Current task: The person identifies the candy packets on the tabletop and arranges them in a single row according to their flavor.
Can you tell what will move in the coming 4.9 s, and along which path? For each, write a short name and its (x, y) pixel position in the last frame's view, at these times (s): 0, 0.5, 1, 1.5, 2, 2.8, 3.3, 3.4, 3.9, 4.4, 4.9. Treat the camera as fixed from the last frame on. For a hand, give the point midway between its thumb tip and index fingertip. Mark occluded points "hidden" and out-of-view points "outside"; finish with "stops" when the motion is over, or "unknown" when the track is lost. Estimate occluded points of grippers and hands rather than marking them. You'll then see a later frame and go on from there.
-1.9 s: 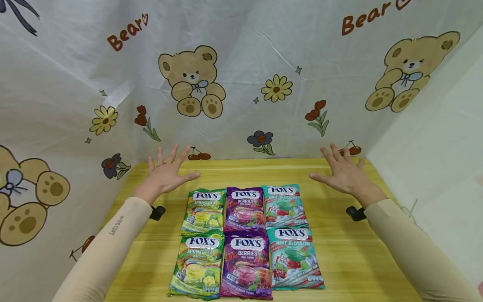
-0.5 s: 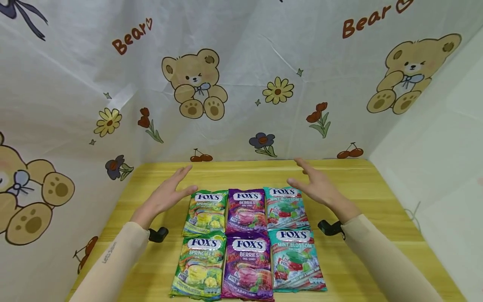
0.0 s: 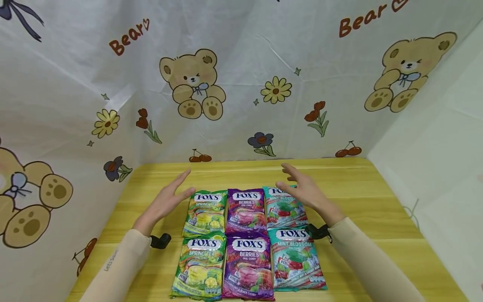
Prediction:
green Fox's Spring Tea candy packet: (206, 212) (206, 212) (206, 212) (206, 212) (206, 212) (206, 212) (205, 213) (205, 213) (204, 209) (200, 203) (197, 196)
left hand: (194, 179) (193, 183) (194, 192) (194, 196) (192, 201) (193, 206) (194, 208) (194, 208) (194, 205) (189, 198) (184, 193)
right hand: (283, 174) (270, 180) (259, 187) (250, 192) (236, 200) (224, 207) (221, 210) (221, 210) (219, 207) (218, 201) (215, 196)

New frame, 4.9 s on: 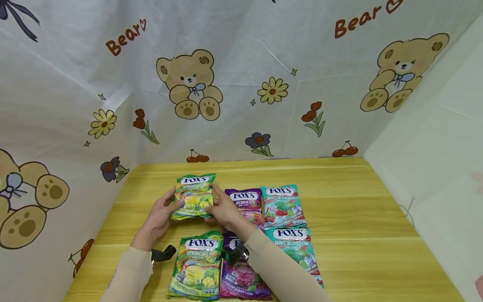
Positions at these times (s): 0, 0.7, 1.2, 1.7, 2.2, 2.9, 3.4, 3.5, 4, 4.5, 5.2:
green Fox's Spring Tea candy packet: (194, 196) (185, 185) (178, 179) stops
left hand: (182, 193) (176, 189) (168, 183) (164, 180) (164, 180) (164, 180) (153, 185) (151, 187) (152, 202) (166, 213) (175, 232)
right hand: (212, 196) (201, 188) (195, 187) (193, 188) (193, 189) (192, 189) (198, 191) (199, 192) (205, 195) (217, 207) (228, 231)

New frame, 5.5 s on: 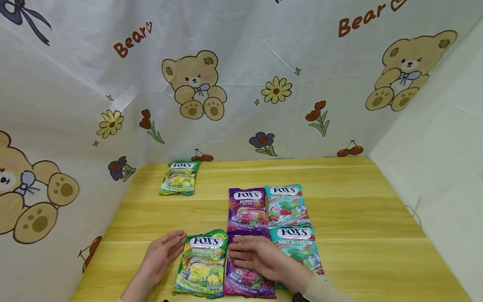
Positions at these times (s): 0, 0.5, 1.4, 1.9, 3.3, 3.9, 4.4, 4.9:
green Fox's Spring Tea candy packet: (202, 264) (202, 264) (200, 262) (198, 255) (203, 210) (204, 196) (205, 188) (208, 180)
left hand: (182, 236) (180, 244) (187, 248) (185, 238) (190, 201) (190, 190) (192, 183) (194, 176)
right hand: (238, 243) (238, 254) (227, 257) (223, 250) (223, 209) (220, 199) (220, 191) (223, 185)

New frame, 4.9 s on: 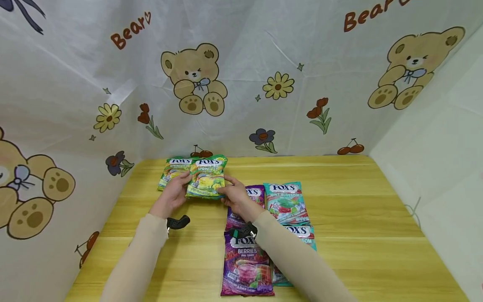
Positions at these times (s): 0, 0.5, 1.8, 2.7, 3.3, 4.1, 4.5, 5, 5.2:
left hand: (193, 173) (195, 168) (193, 167) (190, 174) (202, 187) (225, 206) (226, 206) (231, 206) (231, 207)
right hand: (222, 182) (221, 179) (224, 177) (232, 176) (245, 189) (270, 201) (271, 202) (268, 203) (267, 203)

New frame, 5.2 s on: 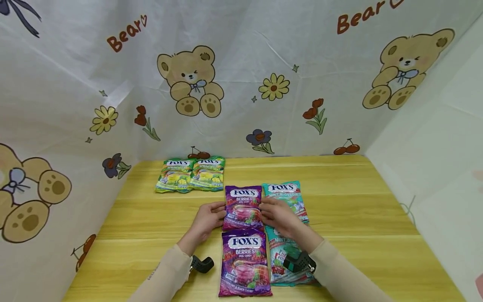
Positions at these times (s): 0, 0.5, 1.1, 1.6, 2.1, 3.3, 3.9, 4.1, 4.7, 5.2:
purple Fox's Berries candy packet: (243, 207) (242, 207) (243, 206) (243, 201) (242, 187) (240, 171) stops
left hand: (228, 208) (228, 208) (230, 204) (230, 199) (228, 189) (227, 176) (225, 177) (225, 178) (223, 177) (226, 191)
right hand: (264, 203) (263, 203) (262, 200) (260, 196) (258, 189) (256, 173) (253, 173) (253, 173) (253, 174) (255, 177)

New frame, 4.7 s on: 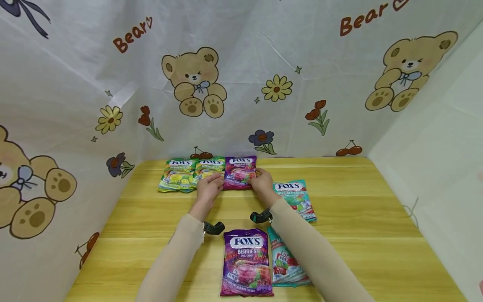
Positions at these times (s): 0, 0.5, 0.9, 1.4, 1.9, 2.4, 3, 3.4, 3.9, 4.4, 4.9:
purple Fox's Berries candy packet: (247, 263) (247, 263) (247, 263) (247, 263) (247, 263) (247, 263) (247, 263) (245, 262) (242, 262) (244, 260) (249, 243)
left hand: (225, 177) (228, 191) (227, 203) (222, 215) (218, 232) (221, 246) (226, 253) (230, 256) (226, 255) (228, 253) (234, 236)
right hand: (255, 175) (257, 178) (259, 194) (267, 218) (281, 235) (282, 246) (270, 253) (267, 253) (266, 253) (268, 245) (272, 232)

